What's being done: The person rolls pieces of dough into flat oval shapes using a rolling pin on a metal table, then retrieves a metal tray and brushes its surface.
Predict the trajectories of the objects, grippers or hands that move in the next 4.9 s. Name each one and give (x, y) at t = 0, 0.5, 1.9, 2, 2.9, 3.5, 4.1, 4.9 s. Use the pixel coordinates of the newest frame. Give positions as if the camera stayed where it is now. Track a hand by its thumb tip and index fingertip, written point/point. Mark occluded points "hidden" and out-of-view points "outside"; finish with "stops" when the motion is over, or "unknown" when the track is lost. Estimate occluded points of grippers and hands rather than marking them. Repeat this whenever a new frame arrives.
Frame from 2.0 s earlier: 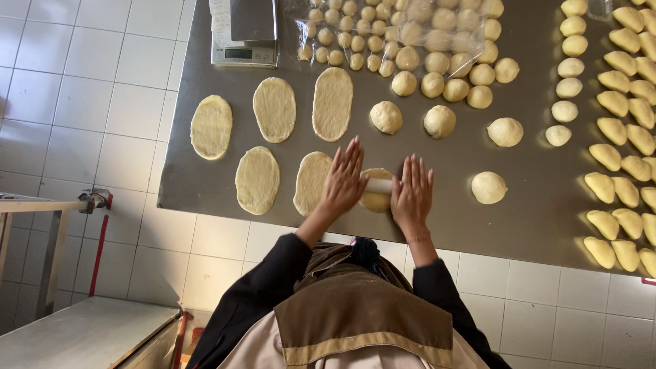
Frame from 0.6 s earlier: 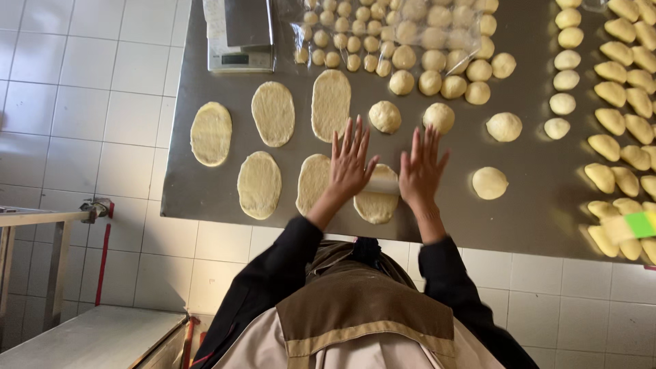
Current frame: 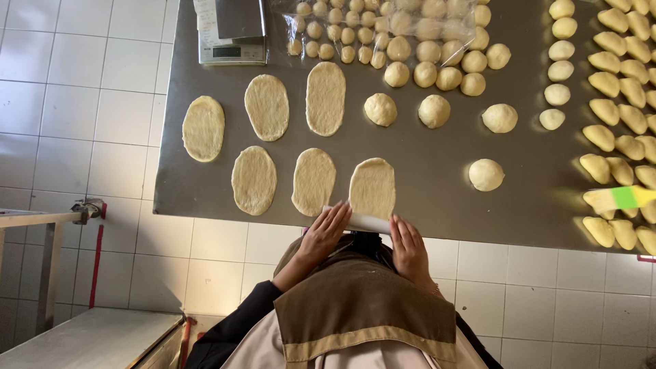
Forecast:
white rolling pin: (363, 221) (376, 191) (464, 216) (450, 206) (442, 191) (447, 184) (441, 209) (443, 171)
piece of dough: (380, 110) (380, 110) (380, 110) (380, 110) (380, 110) (446, 190) (446, 197) (444, 197)
piece of dough: (486, 174) (486, 174) (486, 174) (486, 174) (528, 198) stops
left hand: (340, 226)/(349, 208) (370, 182)/(358, 149) (430, 207)/(426, 160) (433, 202)/(434, 166) (424, 206)/(410, 192) (443, 162)/(437, 135) (431, 214)/(422, 182) (445, 156)/(440, 123)
right hand: (397, 236)/(393, 220) (391, 183)/(405, 164) (499, 217)/(486, 240) (484, 194)/(480, 208) (509, 201)/(531, 189) (472, 152)/(481, 134) (455, 203)/(468, 181) (458, 149)/(477, 124)

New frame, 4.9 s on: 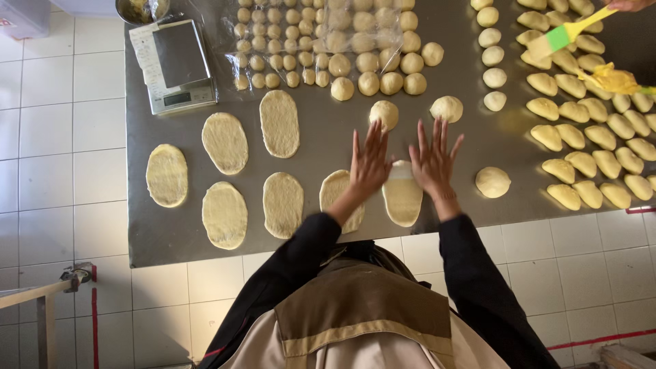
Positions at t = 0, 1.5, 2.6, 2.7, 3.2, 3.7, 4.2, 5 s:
white rolling pin: (401, 170) (471, 191) (335, 133) (337, 137) (336, 112) (336, 113) (337, 116) (335, 148)
piece of dough: (402, 195) (341, 201) stops
piece of dough: (383, 115) (387, 113) (335, 134) (334, 139) (336, 126) (337, 133) (335, 126) (333, 130)
left hand: (398, 156)/(386, 126) (402, 126)/(374, 94) (328, 136)/(313, 109) (327, 131)/(310, 106) (330, 110)/(320, 84) (327, 105)/(316, 93) (329, 102)/(315, 73) (327, 157)/(308, 124)
right hand: (410, 147)/(422, 120) (453, 213)/(468, 208) (348, 135)/(358, 127) (345, 126)/(357, 121) (341, 100)/(347, 74) (345, 98)/(353, 96) (338, 86)/(345, 56) (350, 154)/(355, 126)

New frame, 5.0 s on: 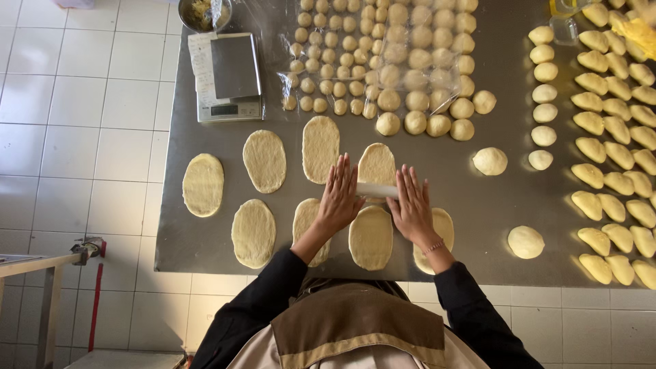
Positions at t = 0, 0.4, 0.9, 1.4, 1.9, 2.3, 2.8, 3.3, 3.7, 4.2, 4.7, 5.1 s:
white rolling pin: (375, 191) (378, 153) (376, 143) (380, 166) (370, 201) (460, 184) (485, 148) (460, 185) (445, 173) (446, 151) (437, 196) (441, 178)
piece of dough: (490, 161) (490, 161) (490, 161) (490, 161) (490, 161) (490, 161) (489, 166) (446, 178) (441, 172) (441, 166) (440, 175) (440, 172)
left hand: (366, 198)/(353, 164) (364, 125)/(360, 95) (374, 124)/(370, 96) (374, 131)/(368, 103) (345, 206)/(353, 186) (428, 188)/(445, 162) (383, 187)/(369, 158) (424, 184)/(417, 155) (436, 166)/(424, 141) (438, 130)/(446, 100) (407, 208)/(414, 186) (429, 182)/(418, 151)
right hand: (389, 198)/(399, 172) (396, 122)/(406, 99) (384, 124)/(395, 100) (401, 127)/(415, 103) (386, 208)/(390, 182) (477, 193)/(478, 185) (485, 165)/(494, 158) (455, 191)/(478, 188) (450, 159)/(469, 146) (473, 107)/(499, 87) (459, 204)/(466, 183) (452, 180)/(467, 155)

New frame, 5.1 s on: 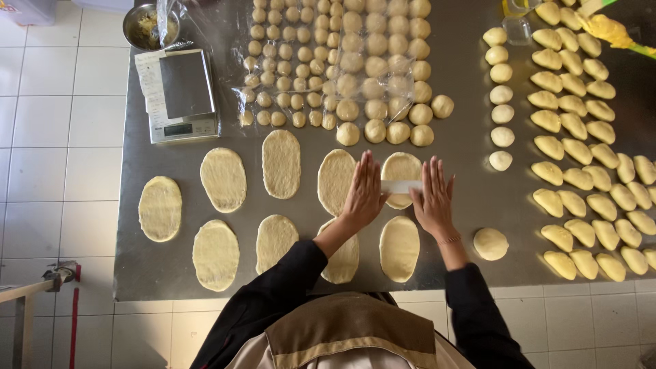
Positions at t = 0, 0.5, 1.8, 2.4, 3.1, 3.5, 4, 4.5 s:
white rolling pin: (400, 187) (401, 168) (455, 227) (477, 227) (473, 187) (474, 215) (485, 238) (476, 191)
piece of dough: (490, 244) (490, 244) (490, 244) (486, 229) (481, 206) (487, 217) (479, 216) (475, 211)
left hand: (389, 192)/(376, 161) (392, 161)/(381, 131) (432, 244)/(409, 227) (467, 241)/(439, 238) (462, 155)/(461, 129) (477, 209)/(457, 180) (450, 237)/(458, 221) (469, 163)/(458, 134)
right hand: (411, 188)/(423, 163) (416, 152)/(433, 128) (498, 215)/(496, 201) (482, 201)/(490, 203) (479, 146)/(483, 123) (481, 205)/(485, 177) (494, 244)/(495, 225) (481, 158)/(487, 135)

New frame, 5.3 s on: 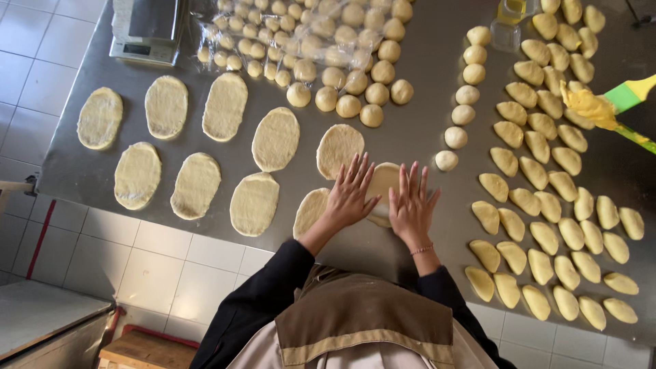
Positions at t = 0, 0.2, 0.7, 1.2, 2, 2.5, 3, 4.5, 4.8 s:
white rolling pin: (379, 209) (374, 224) (392, 182) (412, 136) hidden hidden hidden hidden hidden
left hand: (380, 197)/(370, 163) (374, 230)/(368, 195) (392, 216)/(392, 184) (336, 242)/(323, 212) outside outside outside outside outside
right hand: (392, 191)/(405, 167) (386, 228)/(395, 203) (399, 202)/(408, 191) (362, 174)/(373, 148) (34, 215)/(17, 188) outside outside outside outside

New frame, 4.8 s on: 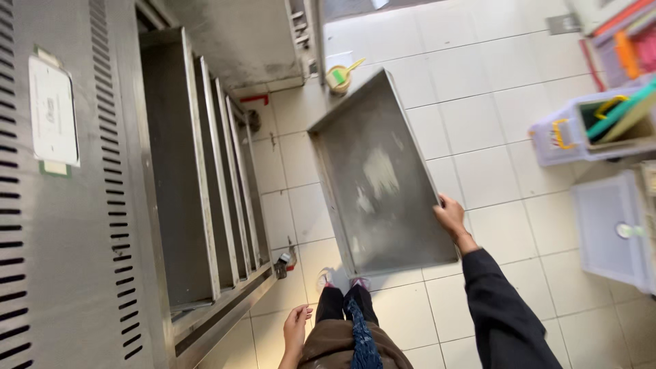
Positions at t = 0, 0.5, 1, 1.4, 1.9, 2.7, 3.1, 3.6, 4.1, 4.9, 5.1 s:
rectangular metal baking tray: (381, 179) (481, 242) (421, 215) (378, 189) (340, 153) (301, 166) (290, 163) (290, 166) (289, 172) (262, 180) (262, 176)
left hand: (304, 304)/(308, 300) (328, 285)/(310, 271) (349, 297)/(338, 286) (354, 286)/(349, 280) (312, 244)/(312, 241) (290, 265)/(306, 257) (290, 261)/(308, 248) (289, 260)/(309, 249) (288, 265)/(309, 257) (269, 241)/(269, 249) (251, 238)/(254, 239)
right hand: (434, 204)/(433, 191) (516, 341)/(514, 337) (470, 302)/(464, 291) (451, 199)/(440, 206) (396, 123)/(398, 122) (340, 126)/(338, 126) (327, 123)/(324, 124) (324, 124)/(317, 124) (326, 127)/(324, 128) (274, 145)/(276, 147) (268, 154)/(276, 158)

